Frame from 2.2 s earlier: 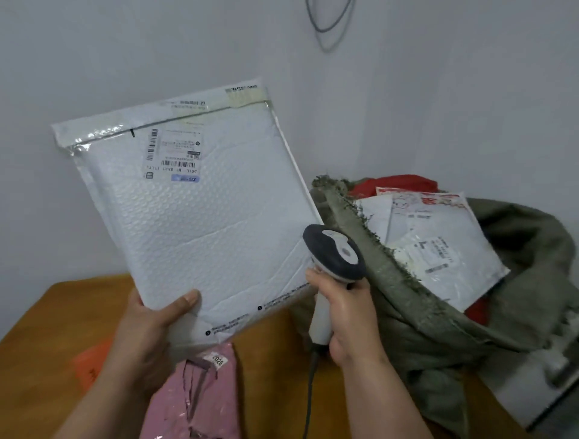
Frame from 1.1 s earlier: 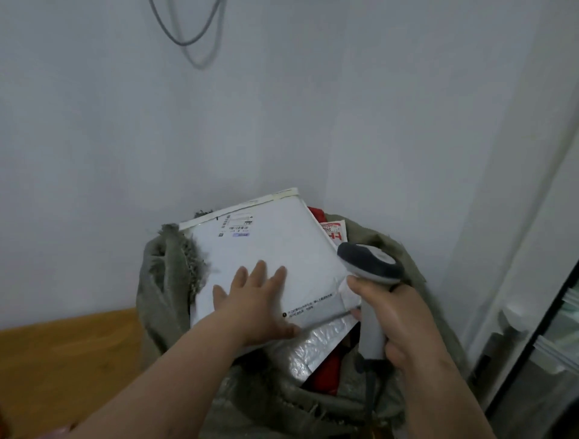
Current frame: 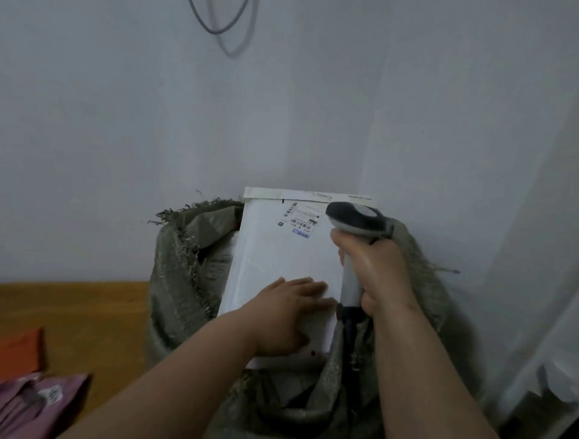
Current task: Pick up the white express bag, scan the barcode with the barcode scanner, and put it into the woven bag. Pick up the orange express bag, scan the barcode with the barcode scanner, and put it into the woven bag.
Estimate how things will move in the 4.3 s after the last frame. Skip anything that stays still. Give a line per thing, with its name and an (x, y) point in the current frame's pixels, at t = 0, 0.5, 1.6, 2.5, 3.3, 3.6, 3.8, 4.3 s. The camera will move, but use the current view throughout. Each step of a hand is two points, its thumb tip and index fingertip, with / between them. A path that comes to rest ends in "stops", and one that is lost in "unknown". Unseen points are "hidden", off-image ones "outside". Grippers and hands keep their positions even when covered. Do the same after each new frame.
white bubble mailer: (289, 272) (254, 283) stops
orange express bag: (18, 355) (18, 355) (18, 355) (18, 355) (18, 355) outside outside outside
handheld barcode scanner: (356, 246) (289, 250) (285, 269) outside outside outside stops
green woven sack: (299, 344) (295, 336) (272, 349) (296, 338) stops
left hand: (311, 335)/(333, 292) (185, 360)/(198, 321) (119, 270)/(154, 225) outside outside outside outside outside
right hand: (333, 229)/(339, 241) (267, 254)/(286, 258) (256, 269)/(259, 259) outside outside outside outside outside

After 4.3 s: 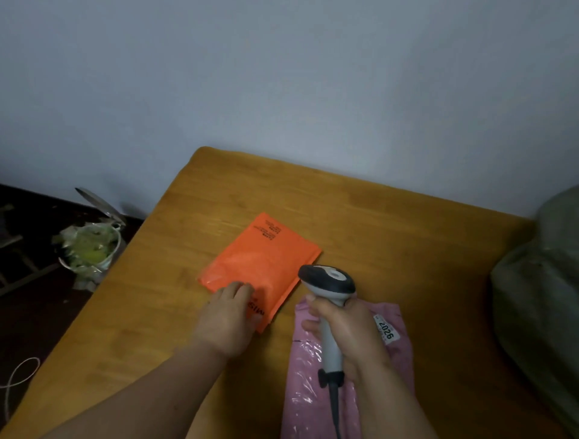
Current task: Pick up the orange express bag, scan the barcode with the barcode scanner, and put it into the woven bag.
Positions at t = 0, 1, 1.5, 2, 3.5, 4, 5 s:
orange express bag: (261, 269) (253, 257) (288, 290) (284, 305) (300, 323) outside hidden
handheld barcode scanner: (328, 310) (345, 312) (364, 318) (410, 350) (466, 413) outside hidden
left hand: (257, 311)/(252, 285) (237, 297)/(237, 270) (241, 306)/(265, 297) (254, 344)/(241, 311) (257, 356)/(252, 314) (471, 392)/(461, 318) outside
right hand: (305, 298)/(305, 299) (322, 301)/(319, 299) (335, 310)/(330, 295) (370, 347)/(373, 312) (410, 410)/(407, 385) outside unknown

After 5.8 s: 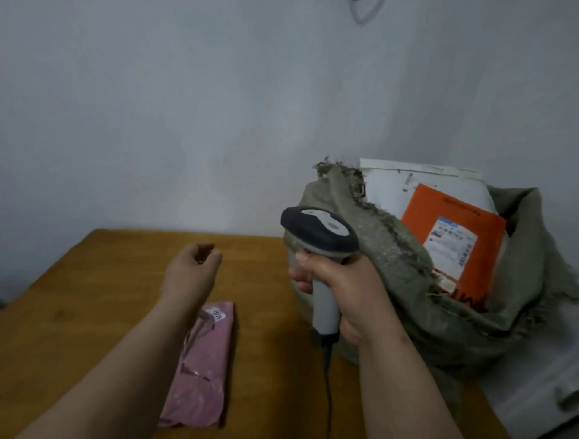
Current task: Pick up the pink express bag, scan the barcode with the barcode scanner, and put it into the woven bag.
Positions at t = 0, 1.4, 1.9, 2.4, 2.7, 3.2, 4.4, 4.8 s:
pink express bag: (201, 367) (141, 328) (110, 371) (106, 369) (82, 345) (98, 344) (83, 307) (78, 289)
handheld barcode scanner: (323, 262) (153, 295) (116, 315) (127, 329) (142, 321) (143, 329) (133, 305) (126, 292)
left hand: (217, 249)/(214, 242) (118, 299)/(137, 321) (51, 389)/(54, 385) (54, 374)/(59, 369) (74, 366)/(85, 367) (43, 356)/outside (54, 327)/(52, 322) (50, 314)/(47, 307)
right hand: (293, 256)/(298, 247) (136, 295)/(133, 292) (99, 318)/(99, 316) (112, 326)/(113, 327) (129, 316)/(128, 319) (127, 324)/(131, 329) (114, 303)/(116, 303) (107, 291)/(103, 287)

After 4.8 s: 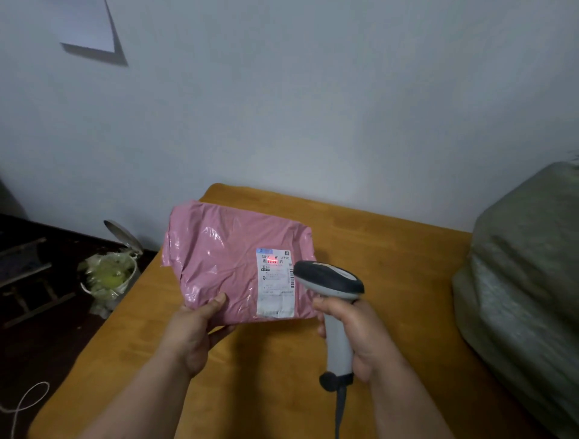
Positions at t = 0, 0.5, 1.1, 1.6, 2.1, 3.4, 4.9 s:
pink express bag: (242, 264) (245, 267) (252, 277) (262, 284) (381, 216) outside outside
handheld barcode scanner: (334, 310) (348, 318) (364, 330) (387, 339) (523, 374) outside outside
left hand: (227, 297)/(220, 284) (232, 301)/(223, 287) (237, 312)/(226, 295) (246, 319)/(234, 300) (344, 263)/(333, 234) outside outside
right hand: (307, 300)/(307, 298) (319, 310)/(320, 309) (334, 321)/(335, 322) (356, 330)/(357, 328) (486, 343)/(491, 334) outside outside

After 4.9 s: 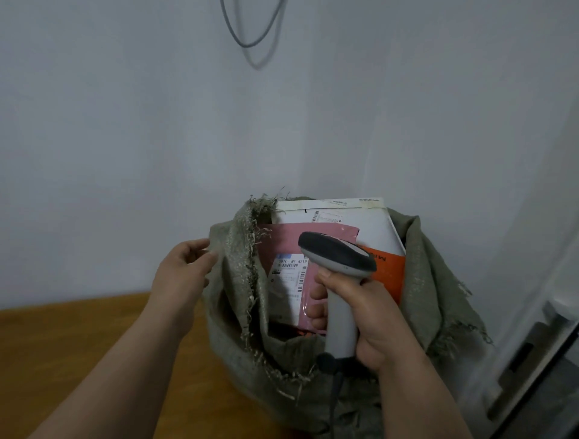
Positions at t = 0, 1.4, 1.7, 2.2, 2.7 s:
handheld barcode scanner: (339, 285) outside outside outside outside
left hand: (211, 247)/(207, 238) outside outside outside outside
right hand: (313, 275)/(310, 289) outside outside outside outside

